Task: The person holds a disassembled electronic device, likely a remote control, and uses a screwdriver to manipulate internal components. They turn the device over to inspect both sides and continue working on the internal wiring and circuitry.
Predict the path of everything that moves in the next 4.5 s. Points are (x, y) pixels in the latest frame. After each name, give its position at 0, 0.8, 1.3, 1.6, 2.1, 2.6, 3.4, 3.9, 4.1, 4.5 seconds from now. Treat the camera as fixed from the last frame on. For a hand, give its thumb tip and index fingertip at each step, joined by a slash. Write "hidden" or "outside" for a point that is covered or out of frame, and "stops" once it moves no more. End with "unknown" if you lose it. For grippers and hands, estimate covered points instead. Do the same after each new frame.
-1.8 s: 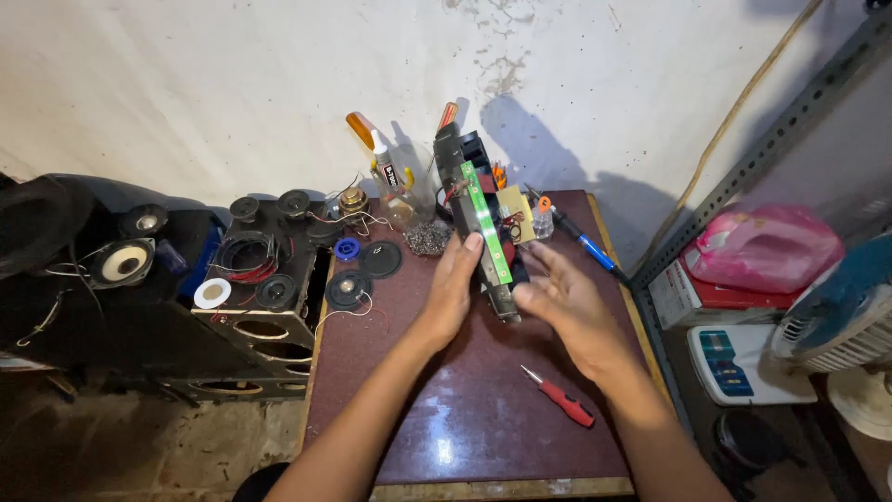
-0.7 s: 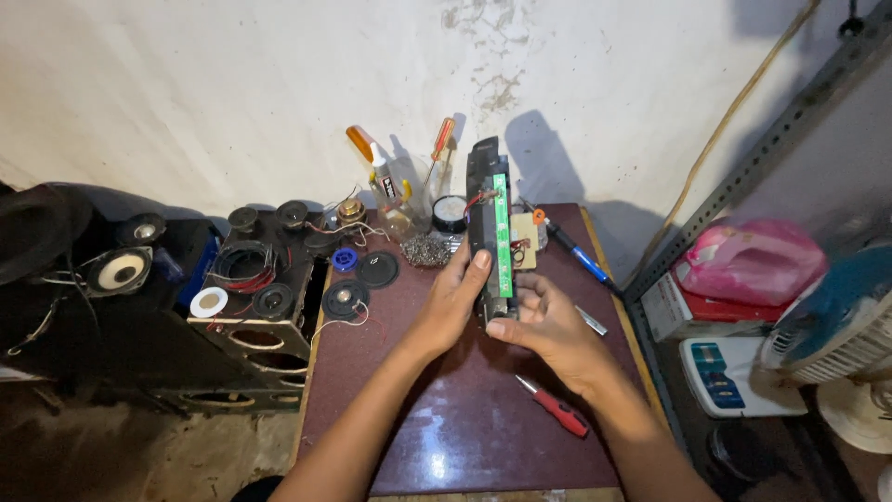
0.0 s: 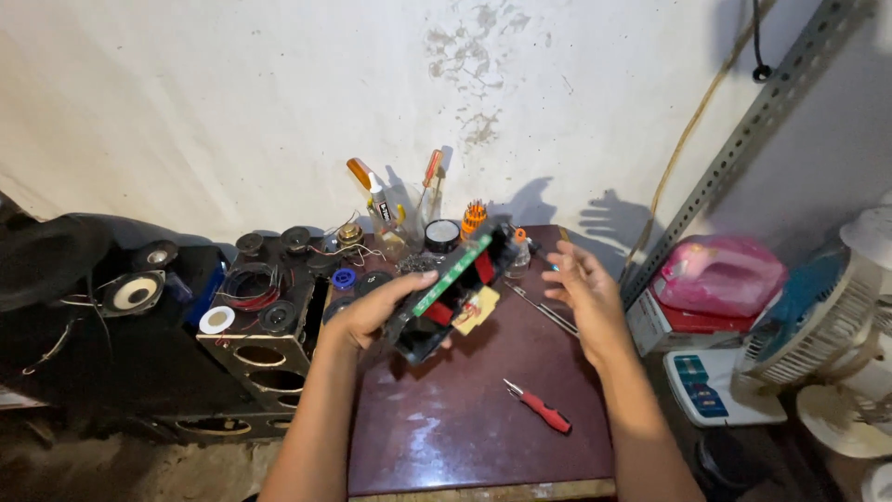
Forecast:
black plastic speaker housing with circuit boards: (452, 290) (468, 323) (481, 306) (482, 305) (481, 304) (482, 304) (483, 305) (479, 303) (474, 306) (472, 310)
left hand: (443, 269)/(451, 298) (418, 249)/(445, 293) (415, 237)/(422, 259) (421, 248)/(425, 259) (440, 259)/(439, 266) (437, 262)/(447, 258) (441, 273)/(455, 266) (440, 266)/(453, 266) (425, 265)/(438, 266) (432, 264)/(438, 272)
right hand: (567, 257)/(562, 246) (538, 261)/(525, 289) (551, 256)/(554, 282) (553, 260)/(541, 286) (538, 261)/(536, 285) (533, 267)/(536, 285) (527, 265)/(530, 284) (551, 257)/(539, 288) (545, 268)/(540, 293) (542, 276)/(538, 282)

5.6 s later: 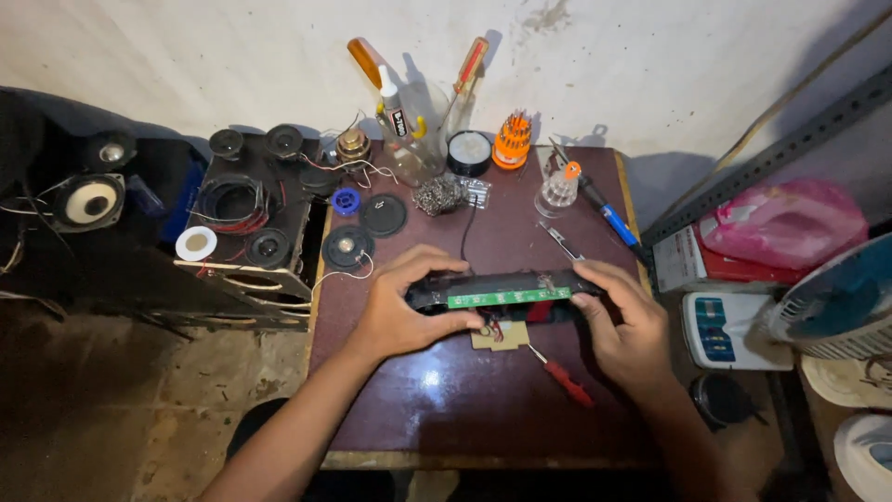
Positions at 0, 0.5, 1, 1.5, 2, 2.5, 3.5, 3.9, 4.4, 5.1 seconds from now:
black plastic speaker housing with circuit boards: (505, 294) (500, 293) (502, 290) (503, 290) (506, 292) (512, 292) (501, 271) stops
silver utility knife: (562, 241) (562, 241) (562, 241) (562, 241) (562, 241) (562, 241) (562, 241) (604, 277) (669, 306) (563, 332)
left hand: (483, 320)/(467, 267) (488, 311)/(469, 271) (487, 300)/(471, 269) (484, 297)/(472, 268) (484, 297)/(472, 268) (485, 295)/(473, 268) (471, 277)/(456, 255) stops
right hand: (578, 291)/(575, 263) (557, 299)/(574, 268) (565, 289)/(575, 266) (576, 286)/(575, 267) (579, 292)/(582, 283) (561, 301)/(563, 300) (580, 268)/(578, 244) (586, 270)/(587, 261) (647, 289)/(638, 234) (571, 332)/(553, 289)

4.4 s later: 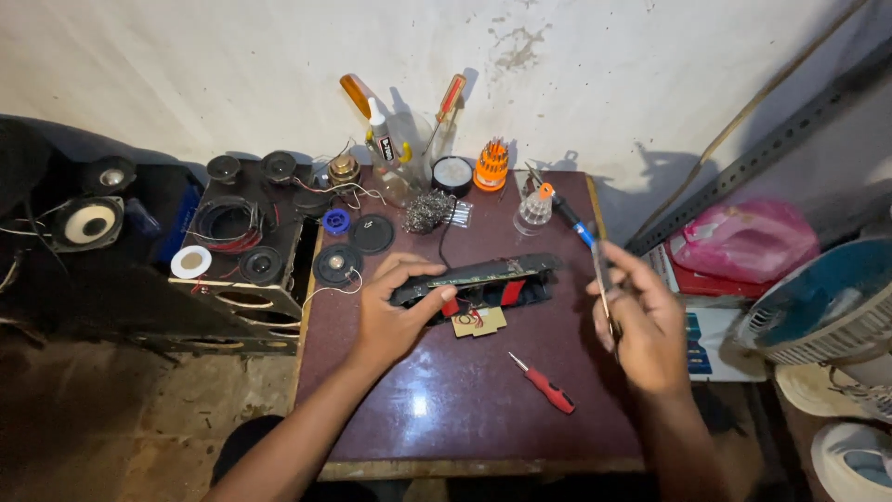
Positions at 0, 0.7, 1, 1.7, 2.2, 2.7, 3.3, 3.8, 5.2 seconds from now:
silver utility knife: (605, 286) (510, 306) (502, 304) (496, 308) (512, 307) (523, 306) (534, 306) (533, 304) (529, 301)
right hand: (613, 294)/(604, 245) (547, 336)/(530, 297) (554, 333)/(533, 298) (542, 336)/(526, 298) (545, 335)/(531, 296) (547, 334)/(535, 297) (543, 335)/(531, 297) (544, 338)/(532, 300) (536, 338)/(524, 299)

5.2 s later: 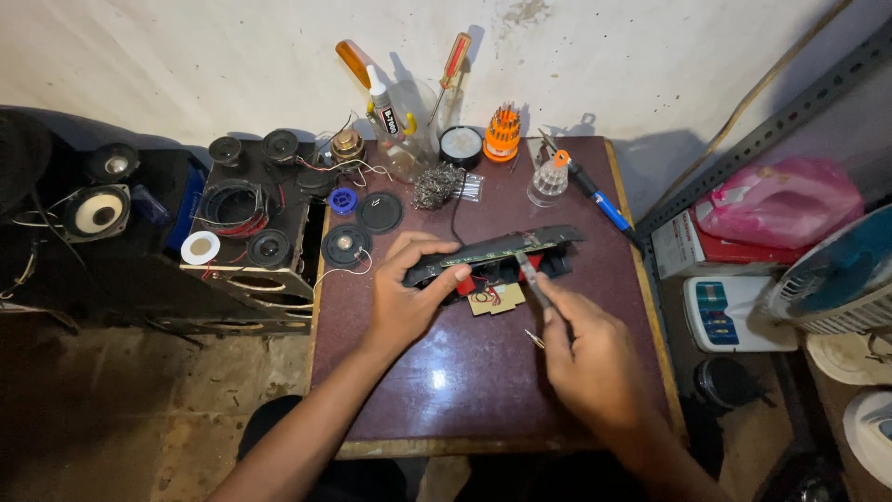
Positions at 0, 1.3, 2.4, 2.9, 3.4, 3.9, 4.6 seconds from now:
silver utility knife: (539, 290) (509, 315) (553, 284) (526, 293) (529, 294) (539, 292) (541, 291)
right hand: (553, 316)/(539, 276) (526, 337)/(504, 296) (559, 292)/(547, 268) (529, 303)/(520, 268) (534, 305)/(521, 270) (539, 304)/(531, 270) (544, 302)/(534, 262)

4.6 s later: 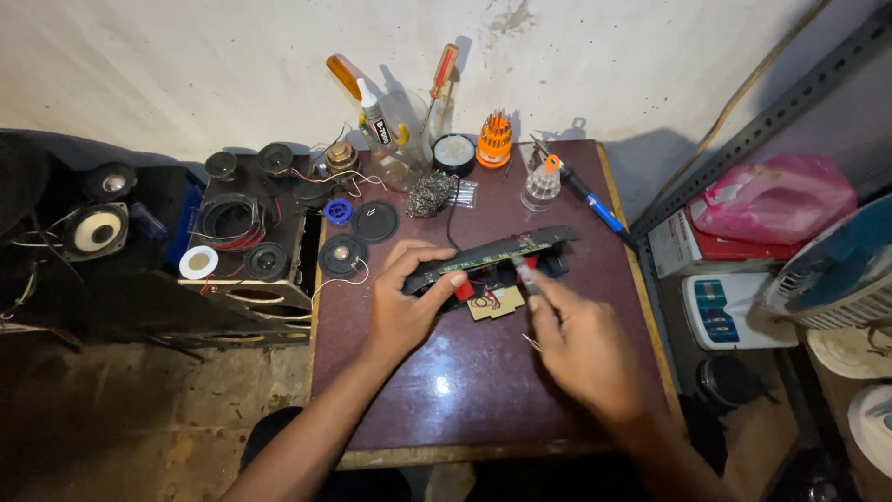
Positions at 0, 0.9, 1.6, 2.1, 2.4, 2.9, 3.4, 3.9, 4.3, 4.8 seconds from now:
silver utility knife: (535, 294) (541, 290) (524, 295) (533, 293) (530, 295) (552, 291) (585, 280) (544, 283) (521, 294) (517, 292)
right hand: (538, 305)/(527, 266) (541, 302)/(538, 270) (527, 308)/(525, 273) (534, 305)/(526, 271) (534, 310)/(527, 273) (559, 307)/(543, 284) (586, 286)/(567, 260) (533, 288)/(531, 261) (515, 268)/(508, 261) (513, 268)/(517, 273)

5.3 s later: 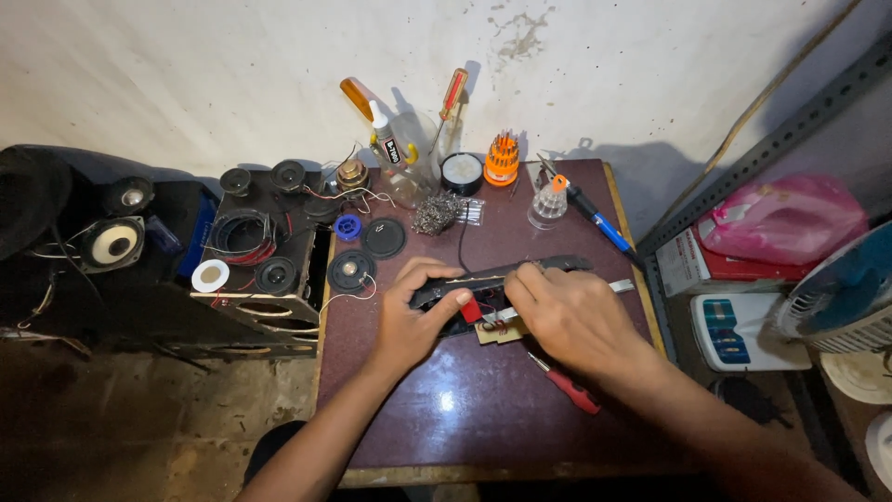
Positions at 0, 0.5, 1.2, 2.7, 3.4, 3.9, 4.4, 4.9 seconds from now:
silver utility knife: (537, 307) (600, 290) (600, 294) (494, 354) (488, 348) (490, 342) stops
left hand: (471, 291)/(459, 271) (471, 292)/(461, 272) (475, 298)/(465, 276) (478, 306)/(467, 276) (472, 313)/(466, 274) stops
right hand: (522, 290)/(520, 294) (571, 273)/(569, 266) (567, 271)/(559, 274) (480, 320)/(462, 298) (479, 309)/(476, 315) (481, 306)/(479, 302) (495, 304)/(486, 302) (506, 301)/(488, 297)

